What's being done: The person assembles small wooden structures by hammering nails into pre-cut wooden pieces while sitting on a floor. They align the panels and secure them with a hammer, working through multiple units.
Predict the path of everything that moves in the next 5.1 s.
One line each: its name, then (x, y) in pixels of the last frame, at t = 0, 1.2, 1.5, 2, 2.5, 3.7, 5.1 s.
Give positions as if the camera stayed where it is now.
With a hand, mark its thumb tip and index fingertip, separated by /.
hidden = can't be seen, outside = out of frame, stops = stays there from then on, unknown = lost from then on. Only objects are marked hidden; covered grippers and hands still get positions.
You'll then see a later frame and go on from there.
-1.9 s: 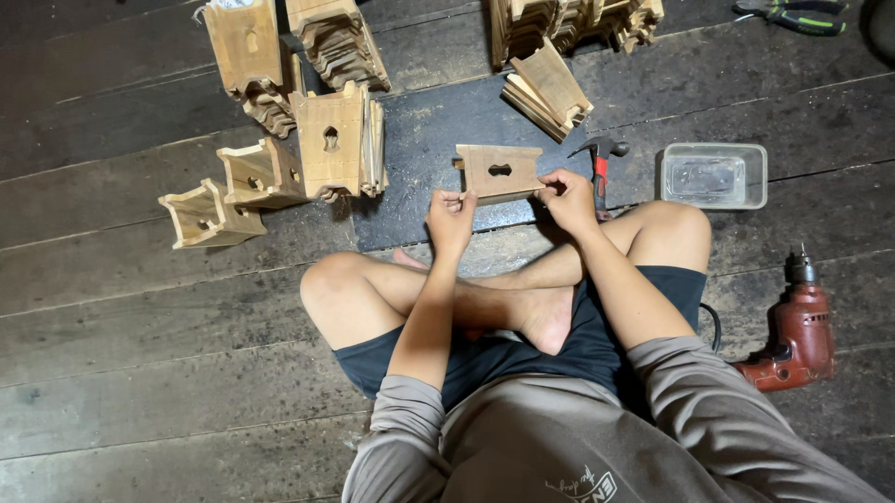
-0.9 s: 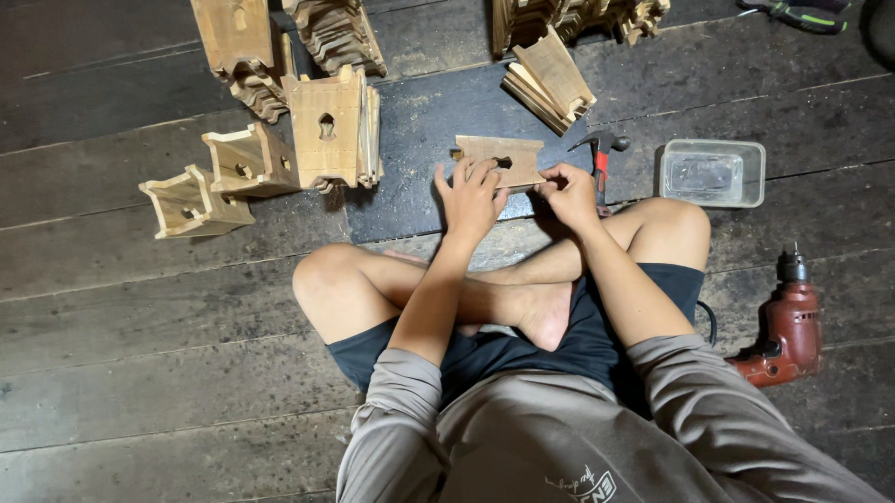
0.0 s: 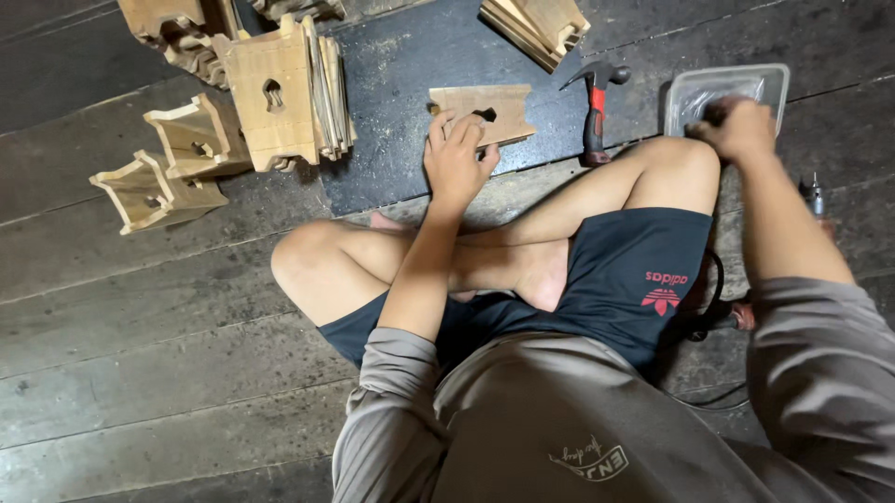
small nail: hidden hidden hidden (649, 56) (521, 134) stops
right hand: (686, 127)/(708, 109) (699, 95)/(694, 93) (734, 70)/(719, 69) (661, 49)/(669, 51) (524, 131)/(525, 128) (524, 130)/(525, 135) (524, 131)/(527, 135)

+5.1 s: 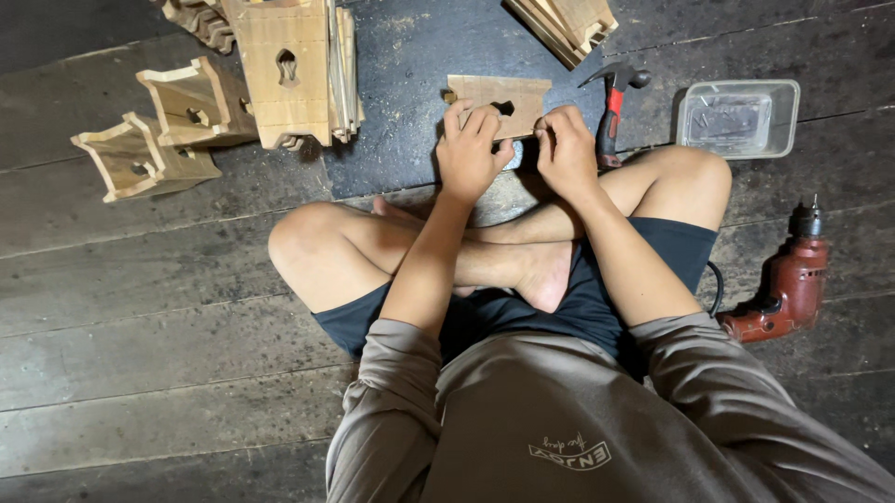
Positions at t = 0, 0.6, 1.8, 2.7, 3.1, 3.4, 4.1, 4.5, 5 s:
claw hammer with red and black handle: (614, 102) (614, 102) (614, 102) (642, 93) (570, 155) (582, 139) (566, 151) (576, 147) (576, 145)
right hand: (540, 128)/(543, 132) (532, 130)/(536, 131) (531, 135)/(532, 126) (621, 115)/(659, 82) (561, 183)/(574, 148) (568, 168)/(585, 131) (557, 174)/(567, 147) (566, 169)/(577, 142) (566, 169)/(579, 139)

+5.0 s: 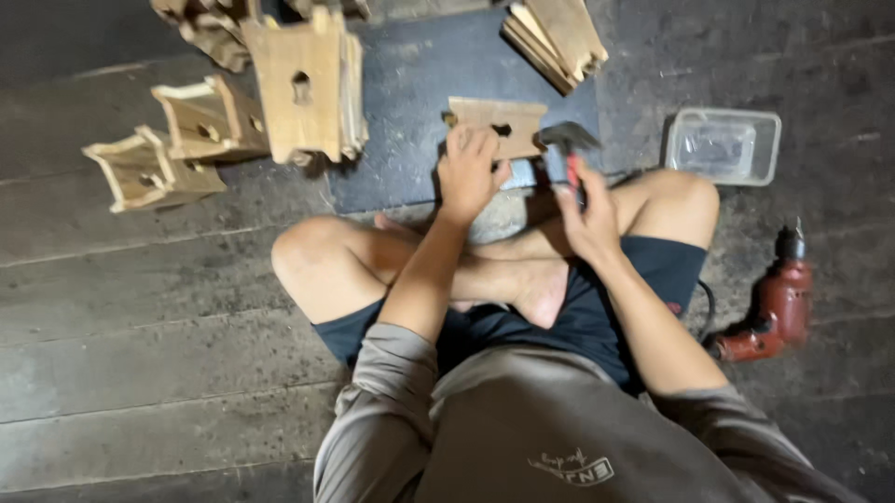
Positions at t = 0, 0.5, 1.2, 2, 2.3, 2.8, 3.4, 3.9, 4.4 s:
claw hammer with red and black handle: (572, 168) (567, 178) (585, 179) (574, 130) stops
left hand: (505, 162)/(495, 144) (506, 165)/(497, 145) (507, 165)/(497, 144) (481, 172)/(466, 140) (481, 162)/(468, 127) (483, 164)/(443, 126) stops
right hand: (563, 190)/(575, 162) (559, 202)/(572, 168) (566, 205)/(589, 170) (566, 165)/(577, 143) (689, 121)/(693, 112) (658, 140)/(659, 133) (659, 143)/(669, 137) (662, 142)/(662, 133) (658, 133)/(661, 125)

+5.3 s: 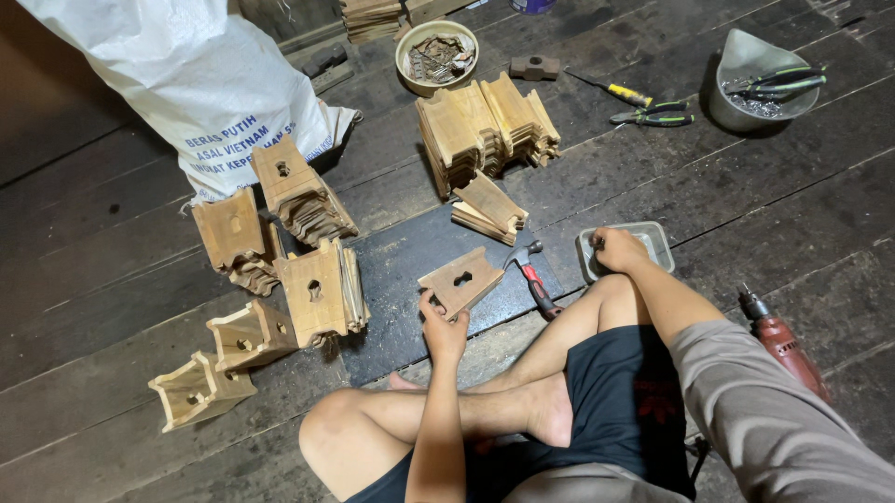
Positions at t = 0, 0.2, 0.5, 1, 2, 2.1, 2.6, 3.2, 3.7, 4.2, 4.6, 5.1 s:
left hand: (464, 313)/(429, 293) (465, 313)/(429, 293) (464, 312)/(429, 293) (464, 313)/(429, 293) (464, 313)/(429, 293) (464, 313)/(430, 293) (463, 312)/(430, 294) (463, 312)/(430, 293) (463, 313)/(430, 294) (464, 314)/(430, 294) (464, 314)/(430, 295) (466, 314)/(446, 314)
right hand: (597, 250)/(593, 243) (596, 251)/(593, 244) (597, 249)/(594, 243) (597, 249)/(594, 245) (597, 249)/(593, 244) (598, 249)/(594, 245) (597, 249)/(594, 244) (598, 249)/(594, 245) (597, 250)/(594, 245) (598, 248)/(593, 245) (599, 247)/(594, 244) (505, 289)/(493, 288)

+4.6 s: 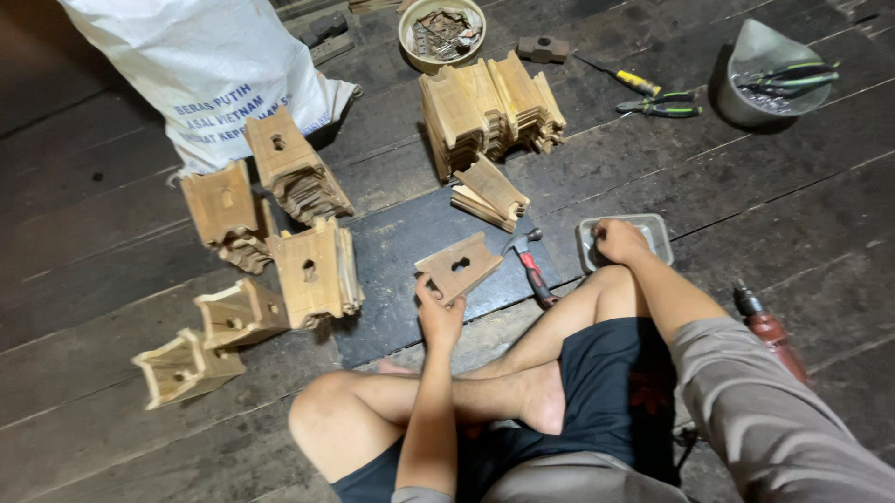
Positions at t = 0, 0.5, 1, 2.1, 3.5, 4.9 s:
claw hammer with red and black handle: (529, 261) (529, 261) (529, 261) (529, 261) (526, 271) (503, 289)
small nail: hidden (495, 273) (452, 276) hidden hidden hidden
left hand: (460, 298)/(427, 277) (462, 298)/(441, 298) (462, 299)/(443, 297) (453, 303)/(445, 301) (460, 288)/(454, 289) (463, 299)/(443, 299)
right hand: (599, 237)/(594, 234) (504, 276)/(491, 273) (466, 286)/(452, 276) (463, 287)/(455, 288) (517, 287)/(517, 281) (502, 311)/(504, 278)

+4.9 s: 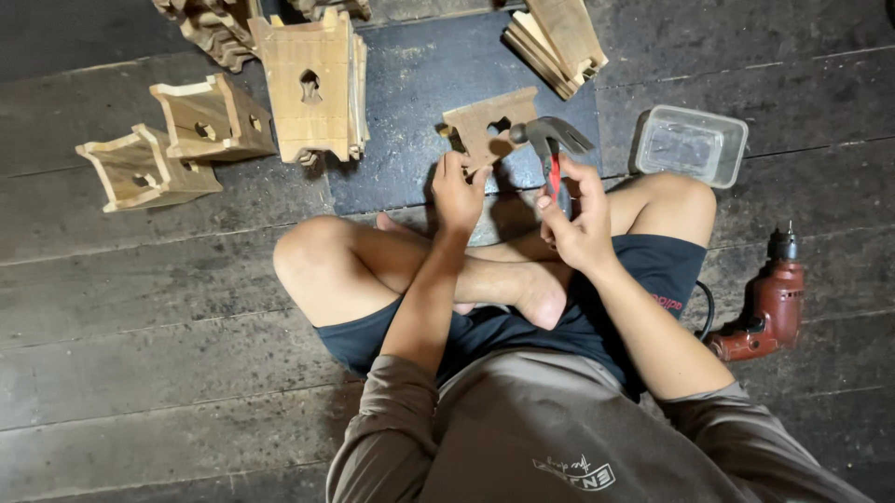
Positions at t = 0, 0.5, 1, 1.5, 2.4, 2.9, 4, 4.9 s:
claw hammer with red and black handle: (554, 173) (524, 173) (542, 172) (542, 167) (525, 178) (524, 174) (527, 186) (569, 152)
left hand: (488, 169)/(466, 164) (487, 173)/(469, 173) (487, 172)/(468, 172) (486, 169)/(467, 172) (485, 168)/(476, 118) (489, 168)/(479, 119) (490, 168)/(477, 123) (489, 171)/(473, 127)
right hand: (544, 199)/(558, 160) (520, 196)/(522, 159) (538, 186)/(543, 164) (536, 185)/(542, 156) (519, 200)/(529, 159) (518, 203)/(525, 168) (520, 205)/(529, 173) (566, 175)/(570, 140)

